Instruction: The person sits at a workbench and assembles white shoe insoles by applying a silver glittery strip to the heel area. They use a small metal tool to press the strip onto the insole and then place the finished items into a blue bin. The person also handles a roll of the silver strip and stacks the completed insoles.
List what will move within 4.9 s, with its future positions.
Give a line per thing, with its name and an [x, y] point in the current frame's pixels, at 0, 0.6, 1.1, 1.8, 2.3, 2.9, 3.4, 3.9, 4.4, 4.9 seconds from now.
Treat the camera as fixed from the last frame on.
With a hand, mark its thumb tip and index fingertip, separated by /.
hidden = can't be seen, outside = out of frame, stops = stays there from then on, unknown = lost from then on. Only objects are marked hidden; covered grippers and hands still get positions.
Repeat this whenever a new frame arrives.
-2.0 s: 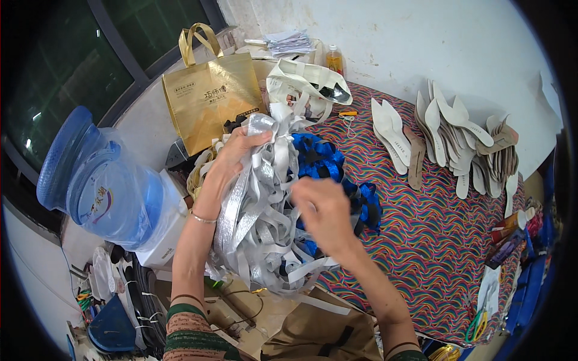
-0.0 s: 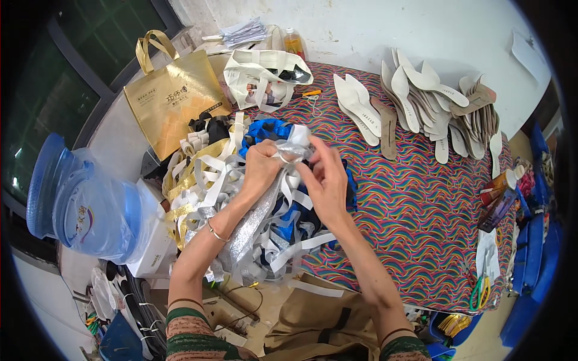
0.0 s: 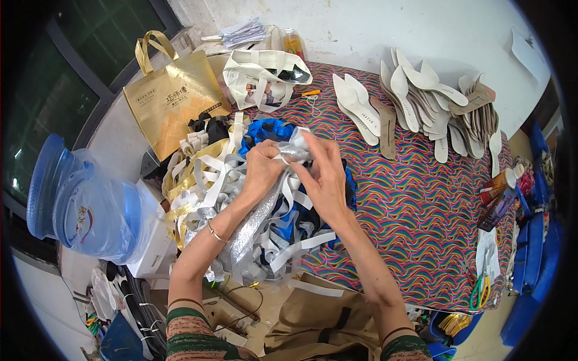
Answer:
bundle of silver glitter strips: [257, 208] [264, 214] [173, 199] [226, 216] [238, 216] stops
green and yellow handled scissors: [481, 287] [481, 287] [481, 287] [481, 287] [481, 287] [481, 287] [487, 279] [494, 278] [502, 279] [522, 269]
small white scrap: hidden hidden hidden hidden [499, 250] [487, 334] hidden hidden hidden hidden
left hand: [293, 155]/[286, 161] [305, 177]/[293, 148] [105, 119]/[108, 119] [257, 125]/[256, 97] [431, 275]/[444, 262] [453, 272]/[468, 261] [462, 263]/[472, 256] [464, 270]/[473, 259] [467, 271]/[477, 260] [484, 216]/[482, 204]
right hand: [300, 163]/[303, 147] [312, 159]/[305, 154] [377, 232]/[373, 224] [471, 285]/[475, 279] [501, 255]/[503, 251] [494, 331]/[499, 327] [472, 297]/[485, 285] [474, 295]/[487, 284] [481, 296]/[493, 288] [470, 257]/[487, 243]

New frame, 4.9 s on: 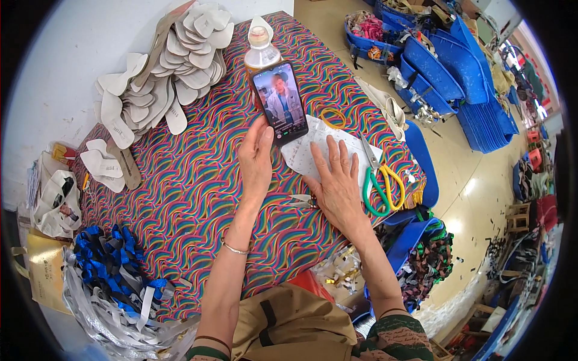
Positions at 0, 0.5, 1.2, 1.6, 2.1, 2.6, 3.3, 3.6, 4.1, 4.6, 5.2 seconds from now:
yellow rubber bands: [332, 118] [332, 118] [332, 118] [332, 118] [324, 114] [340, 105] stops
left hand: [270, 130]/[264, 116] [277, 124]/[278, 112] [271, 121]/[274, 111] [270, 123]/[268, 109] [280, 147]/[278, 135] [299, 195]/[297, 180] [299, 191]/[297, 186] [298, 191]/[296, 185] [299, 192]/[298, 186] [299, 192]/[299, 185] [293, 189]/[292, 184]
right hand: [308, 179]/[316, 146] [313, 185]/[309, 157] [325, 177]/[317, 165] [333, 195]/[334, 180] [335, 121]/[334, 118] [349, 154]/[346, 145] [347, 169]/[342, 154] [346, 171]/[340, 154] [343, 173]/[333, 152] [342, 174]/[326, 150] [356, 198]/[353, 171]

